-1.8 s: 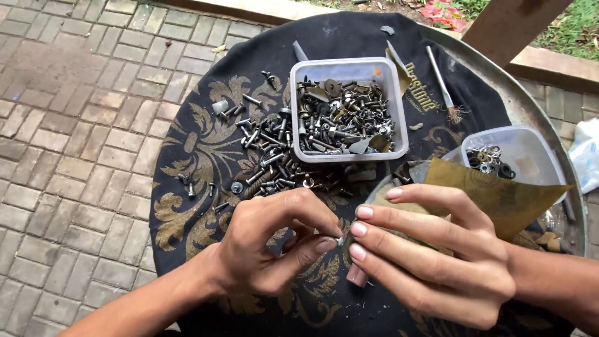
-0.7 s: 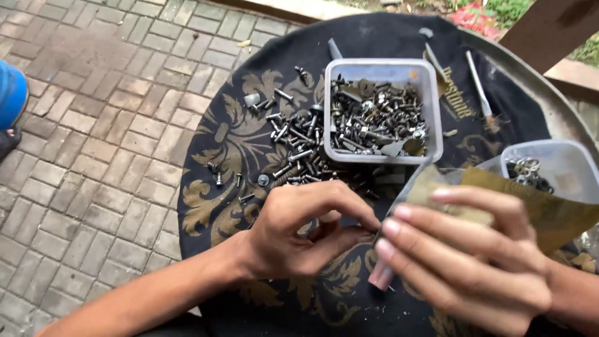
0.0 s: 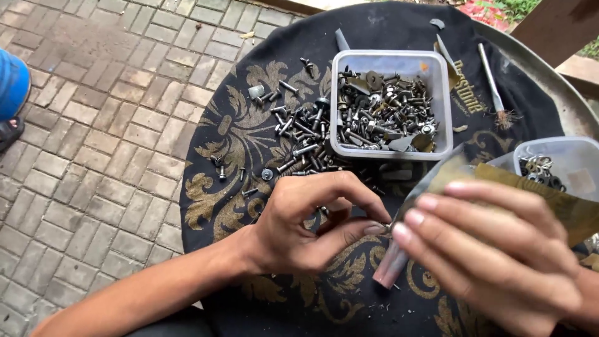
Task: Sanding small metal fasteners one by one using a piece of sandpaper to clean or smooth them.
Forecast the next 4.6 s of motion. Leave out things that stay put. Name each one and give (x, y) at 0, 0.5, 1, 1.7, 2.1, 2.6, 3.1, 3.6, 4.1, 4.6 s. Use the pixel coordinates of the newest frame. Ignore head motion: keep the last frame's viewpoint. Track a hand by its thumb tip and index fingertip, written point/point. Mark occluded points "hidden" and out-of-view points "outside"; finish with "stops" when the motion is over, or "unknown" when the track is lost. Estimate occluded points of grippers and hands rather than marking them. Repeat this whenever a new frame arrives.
folded worn piece of sandpaper: (446, 192) (443, 202) (444, 197) (445, 200) (439, 203) (447, 189) (452, 193) (446, 213) (456, 187) (446, 206)
right hand: (413, 246)/(397, 233) (402, 247)/(390, 240) (396, 267)/(386, 242) (403, 254)/(390, 237) (387, 262)/(387, 246) (406, 245)/(395, 229) (406, 251)/(388, 236) (409, 262)/(384, 257) (411, 249)/(394, 229) (401, 270)/(390, 253)

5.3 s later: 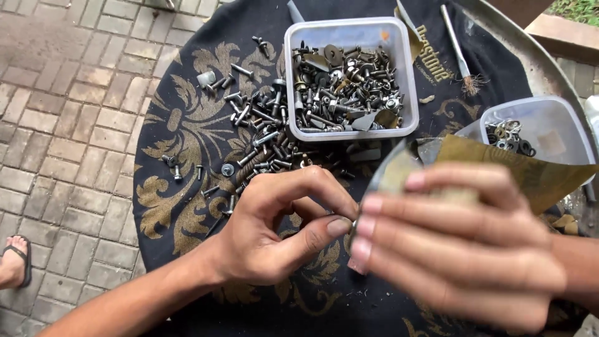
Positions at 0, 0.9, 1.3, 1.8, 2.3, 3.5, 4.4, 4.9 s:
small silver screw: (354, 224) (351, 221) (346, 215) (344, 216) (346, 214) (348, 220) (343, 216) (343, 215)
folded worn piece of sandpaper: (408, 188) (400, 198) (402, 184) (401, 173) (399, 160) (402, 192) (405, 168) (407, 161)
left hand: (344, 220)/(352, 215) (340, 216)/(350, 207) (340, 214)/(346, 209) (342, 221)/(345, 211) (337, 214)/(344, 209) (338, 219)/(345, 216) (335, 217)/(340, 211) (335, 215)/(339, 207)
right hand: (364, 268)/(351, 247) (345, 253)/(344, 252) (378, 266)/(349, 239) (365, 266)/(347, 225) (354, 232)/(353, 214) (354, 259)/(347, 238) (367, 237)/(351, 223) (355, 238)/(350, 213)

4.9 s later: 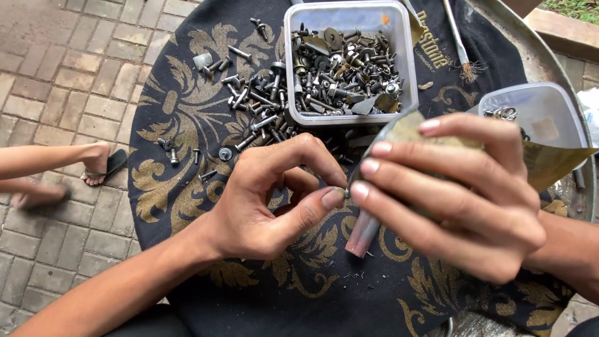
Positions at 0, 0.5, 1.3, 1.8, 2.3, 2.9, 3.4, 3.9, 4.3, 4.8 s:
small silver screw: (346, 194) (347, 192) (348, 187) (349, 186) (342, 179) (342, 186) (343, 186) (344, 186) (345, 176) (338, 170)
folded worn piece of sandpaper: (412, 139) (411, 141) (399, 160) (390, 105) (389, 148) (401, 137) (397, 162) (399, 158) (398, 162) (390, 129)
left hand: (339, 194)/(343, 186) (342, 192)/(343, 188) (343, 190)/(341, 182) (343, 186)/(346, 175) (336, 176)/(336, 163) (337, 182)/(337, 175) (332, 180)/(335, 172) (332, 182)/(337, 176) (333, 175)/(336, 168) (324, 167)/(326, 164)
right hand: (359, 216)/(354, 192) (352, 220)/(354, 196) (345, 234)/(339, 220) (374, 177)/(358, 150) (400, 180)/(368, 161) (359, 201)/(344, 200) (343, 233)/(343, 226) (343, 222)/(338, 217) (349, 237)/(338, 219) (329, 226)/(338, 173)

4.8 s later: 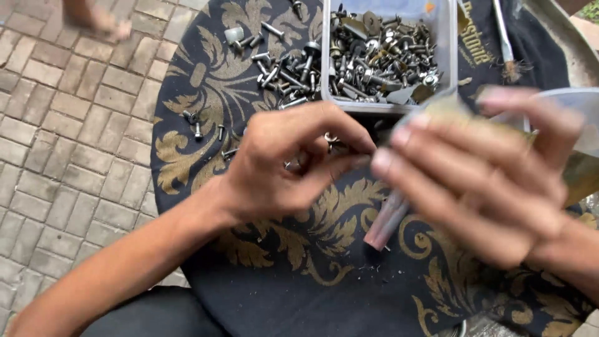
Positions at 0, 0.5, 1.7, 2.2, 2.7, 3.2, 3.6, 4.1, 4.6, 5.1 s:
small silver screw: (373, 157) (365, 136) hidden (353, 160) (345, 143) (353, 152) (361, 151) (371, 168) (365, 163) (366, 165)
folded worn piece of sandpaper: (438, 117) (376, 136) (400, 173) (396, 208) (386, 145) (393, 154) (379, 158) (391, 159) (416, 127) (427, 131)
left hand: (357, 154)/(362, 149) (354, 131)/(354, 133) (350, 166)/(355, 158) (349, 172)/(339, 182) (340, 149)/(339, 144) (345, 152)/(351, 155) (358, 156)/(358, 156) (367, 171)/(362, 187) (358, 166)/(358, 179) (360, 169)/(355, 183)
right hand: (359, 214)/(374, 160) (394, 157)/(381, 130) (368, 213)/(360, 188) (391, 199)/(356, 162) (393, 145)/(381, 132) (404, 151)/(395, 141) (387, 168)/(388, 154) (413, 186)/(394, 166) (405, 217)/(370, 184) (386, 207)/(368, 181)

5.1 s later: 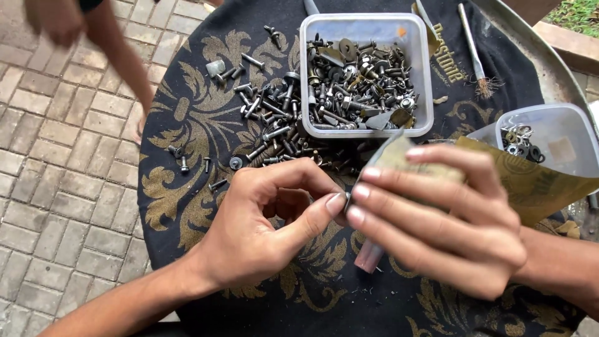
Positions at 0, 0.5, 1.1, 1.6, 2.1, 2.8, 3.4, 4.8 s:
small silver screw: (347, 197) (351, 199) (352, 204) (351, 207) (350, 210) (354, 215) (349, 216) (350, 219)
folded worn piece of sandpaper: (402, 164) (415, 157) (409, 178) (416, 158) (414, 163) (425, 146) (409, 182) (415, 170)
left hand: (342, 201)/(339, 214) (346, 206)/(343, 213) (343, 211)/(343, 205) (346, 214)/(342, 205) (341, 213)/(343, 208) (348, 219)/(345, 211) (343, 219)/(342, 212) (349, 219)/(343, 213)
right hand: (368, 240)/(349, 214) (352, 246)/(353, 209) (356, 244)/(349, 235) (352, 242)/(355, 212) (356, 256)/(354, 213) (385, 234)/(372, 205) (362, 260)/(351, 243) (370, 233)/(355, 219)

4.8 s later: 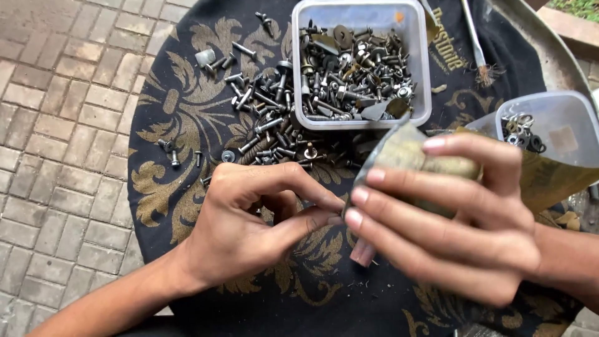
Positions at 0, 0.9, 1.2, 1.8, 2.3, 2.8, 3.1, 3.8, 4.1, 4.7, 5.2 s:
folded worn piece of sandpaper: (407, 163) (407, 174) (409, 172) (405, 181) (411, 158) (410, 171) (410, 173) (414, 164) (405, 186) (406, 178) (397, 146)
right hand: (362, 229)/(346, 215) (349, 252)/(344, 230) (353, 260)/(344, 228) (363, 250)/(343, 240) (359, 223)/(343, 210) (343, 241)/(345, 225) (348, 256)/(345, 230) (364, 240)/(347, 224) (367, 250)/(345, 245) (344, 238)/(343, 234) (365, 224)/(356, 191)

